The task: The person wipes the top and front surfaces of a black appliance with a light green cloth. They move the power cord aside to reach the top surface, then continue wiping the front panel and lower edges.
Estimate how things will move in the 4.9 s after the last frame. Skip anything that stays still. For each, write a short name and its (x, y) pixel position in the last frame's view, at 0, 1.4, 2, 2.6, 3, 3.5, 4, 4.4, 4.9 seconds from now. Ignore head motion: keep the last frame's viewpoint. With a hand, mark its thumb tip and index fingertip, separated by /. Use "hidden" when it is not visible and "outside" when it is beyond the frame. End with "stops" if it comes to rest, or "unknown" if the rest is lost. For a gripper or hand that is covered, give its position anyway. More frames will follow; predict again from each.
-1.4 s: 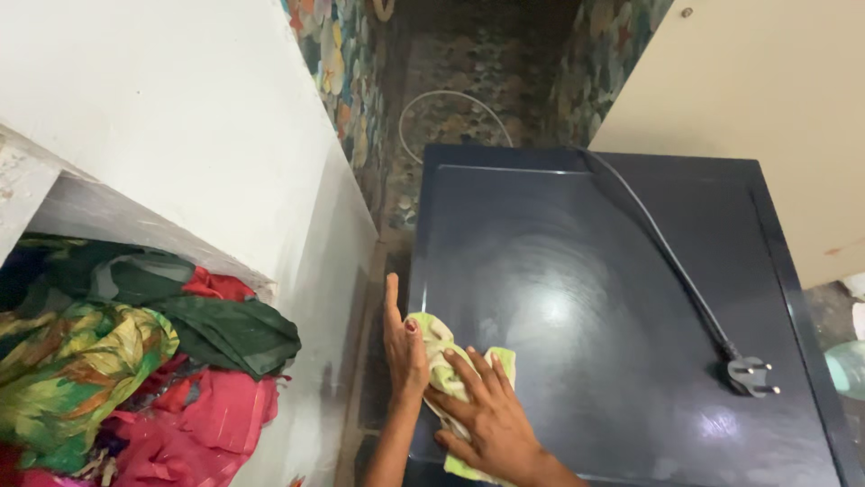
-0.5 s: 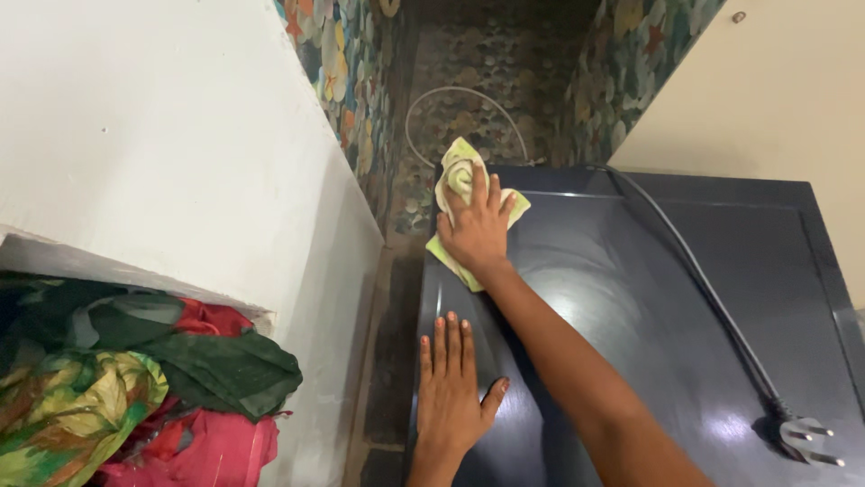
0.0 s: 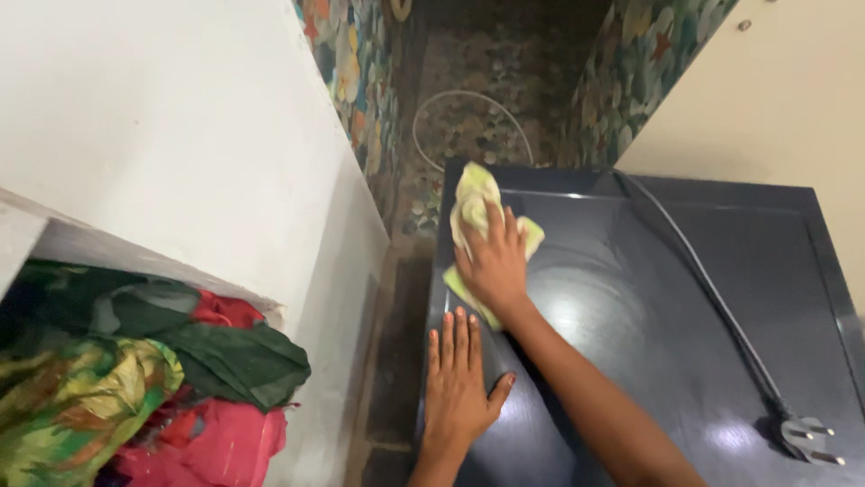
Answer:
light green cloth: (484, 230) (581, 195) (653, 229) (475, 195) (467, 195) (441, 279) (446, 191) (443, 188) (443, 258)
black power cord with plug: (703, 277) (703, 277) (720, 274) (722, 258) stops
left hand: (513, 374)/(466, 319) (508, 370)/(465, 315) (510, 369)/(465, 314) (509, 367)/(464, 315) (510, 365)/(467, 313) (493, 377)/(472, 342) (487, 372)/(469, 339) stops
right hand: (459, 250)/(463, 220) (558, 195)/(563, 169) (622, 233)/(640, 210) (457, 214)/(455, 185) (456, 221)/(438, 194) (441, 307)/(422, 294) (429, 200)/(422, 188) (426, 203)/(420, 187) (436, 283)/(426, 258)

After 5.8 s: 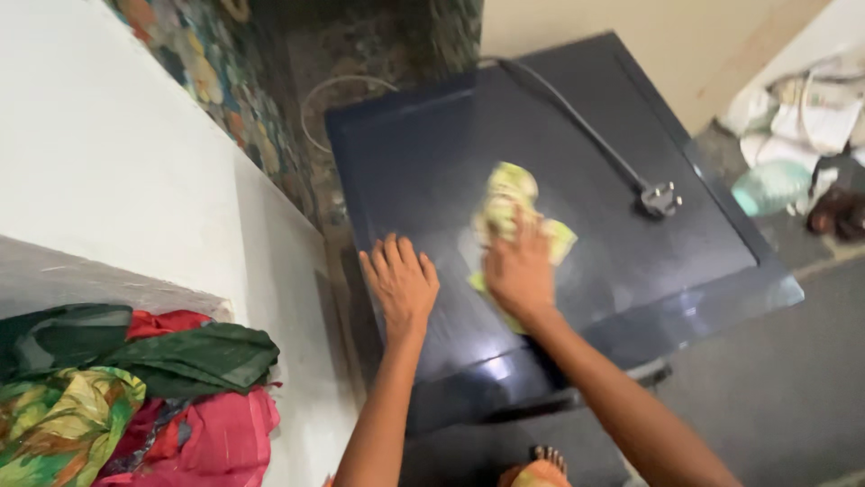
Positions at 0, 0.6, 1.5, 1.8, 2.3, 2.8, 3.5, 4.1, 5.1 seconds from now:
light green cloth: (514, 227) (469, 257) (608, 234) (454, 263) (399, 217) (424, 277) (582, 313) (747, 253) (626, 306)
left hand: (420, 255)/(402, 241) (414, 252)/(411, 240) (421, 351)/(381, 332) (420, 352)/(383, 331) (412, 356)/(383, 330) (401, 369)/(375, 333) (457, 341)/(413, 319) (575, 295)/(530, 250) (577, 290)/(552, 256)
right hand: (489, 253)/(491, 219) (453, 289)/(448, 257) (580, 255)/(582, 224) (445, 296)/(436, 264) (385, 241)/(381, 213) (413, 318)/(407, 284) (587, 347)/(570, 324) (724, 270)/(728, 243) (607, 347)/(619, 326)

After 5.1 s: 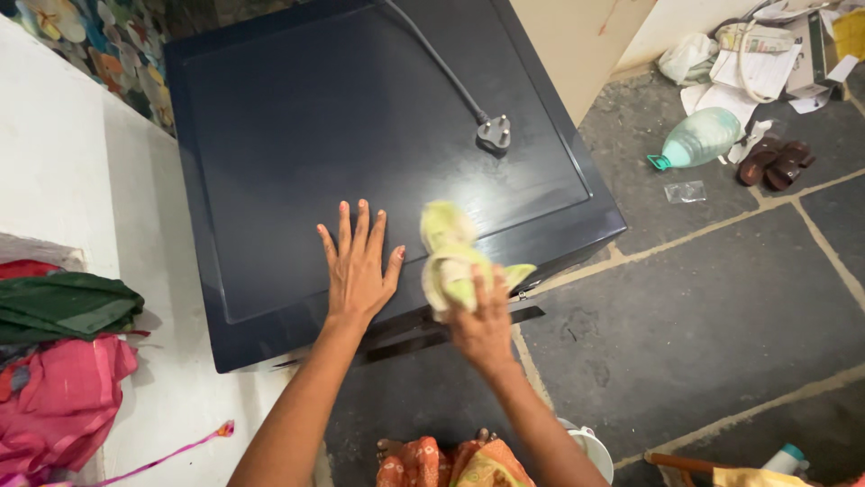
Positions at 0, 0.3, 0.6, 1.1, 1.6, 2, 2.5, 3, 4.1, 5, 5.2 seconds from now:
light green cloth: (459, 264) (556, 240) (604, 247) (480, 351) (524, 308) (526, 327) (496, 326) (557, 278) (488, 337) (398, 343) (422, 342)
right hand: (444, 306)/(445, 284) (522, 277)/(544, 246) (563, 266)/(597, 252) (484, 331)/(492, 314) (511, 305)/(532, 285) (533, 301)/(547, 292) (516, 293)/(523, 286) (542, 296)/(585, 273) (498, 323)/(517, 298) (395, 361)/(378, 349) (412, 367)/(406, 341)

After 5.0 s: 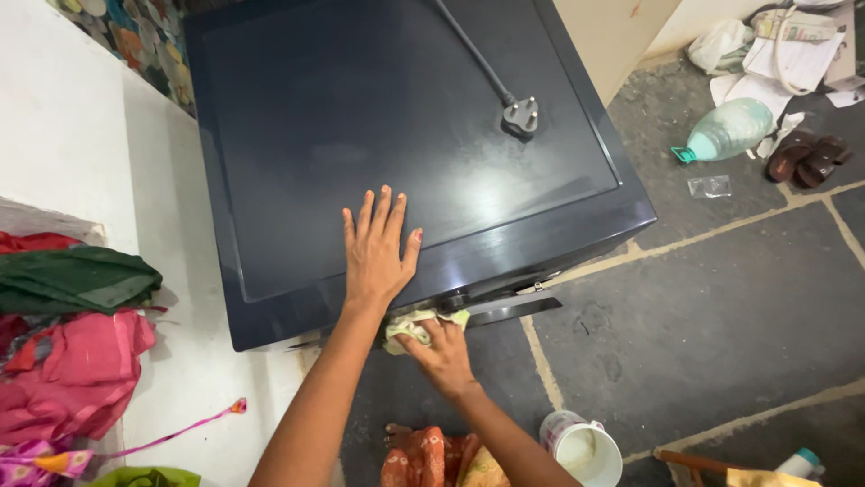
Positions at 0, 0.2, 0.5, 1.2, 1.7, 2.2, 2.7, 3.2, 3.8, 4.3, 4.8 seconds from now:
light green cloth: (419, 329) (443, 329) (485, 329) (441, 335) (456, 324) (503, 312) (407, 353) (343, 406) (296, 372) (379, 355) (317, 351)
right hand: (415, 347)/(400, 334) (432, 353)/(427, 327) (484, 325)/(491, 303) (437, 354)/(444, 328) (440, 361)/(441, 334) (507, 306)/(525, 288) (410, 343)/(444, 320) (332, 394)/(335, 376) (313, 377)/(343, 338) (356, 373)/(393, 337) (276, 391)/(280, 348)

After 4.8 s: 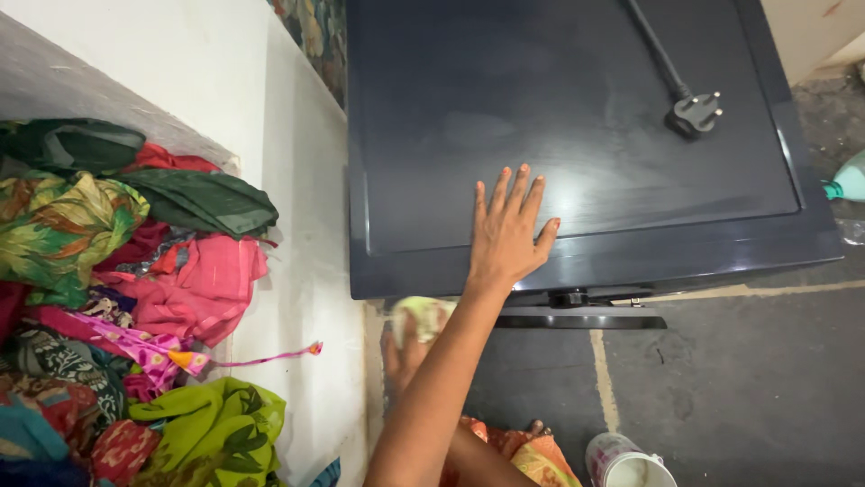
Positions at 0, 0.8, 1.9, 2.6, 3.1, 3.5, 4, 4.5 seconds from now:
light green cloth: (422, 319) (466, 329) hidden (460, 326) (461, 354) (591, 328) (605, 328) (713, 312)
left hand: (554, 218)/(538, 176) (567, 252)/(547, 174) (562, 257)/(544, 176) (563, 264)/(543, 181) (563, 264)/(544, 183) (558, 261)/(542, 183) stops
right hand: (376, 348)/(390, 308) (445, 346)/(468, 305) (420, 365)/(428, 337) (424, 350)/(470, 322) (475, 353)/(499, 320) (616, 331)/(648, 306) (604, 328)/(641, 324) (735, 303)/(770, 304)

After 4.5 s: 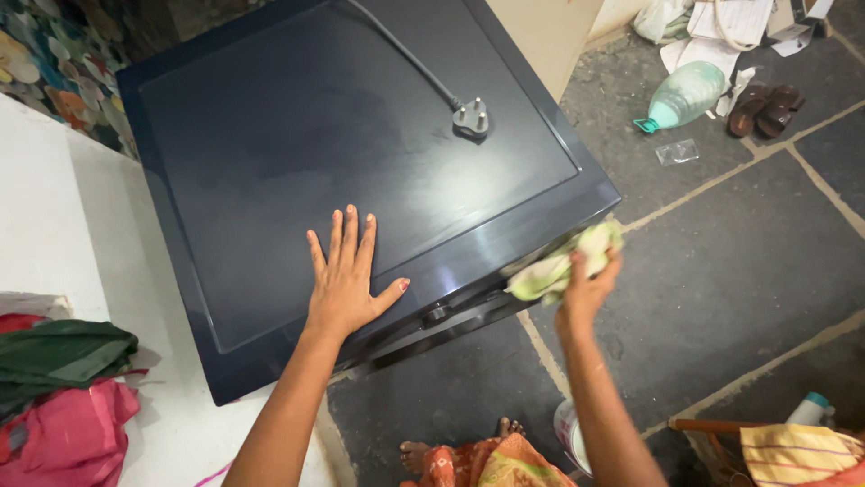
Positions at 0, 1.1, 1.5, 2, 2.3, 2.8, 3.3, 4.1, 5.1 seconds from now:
light green cloth: (568, 264) (572, 204) (608, 241) (544, 227) (545, 223) (445, 296) (491, 306) (439, 340) (548, 219)
right hand: (578, 251)/(606, 239) (550, 244)/(545, 228) (645, 217)/(643, 202) (565, 195)/(589, 139) (486, 239)/(494, 217) (410, 330)/(405, 315) (475, 329)/(475, 313) (438, 332)/(461, 312) (532, 194)/(557, 163)

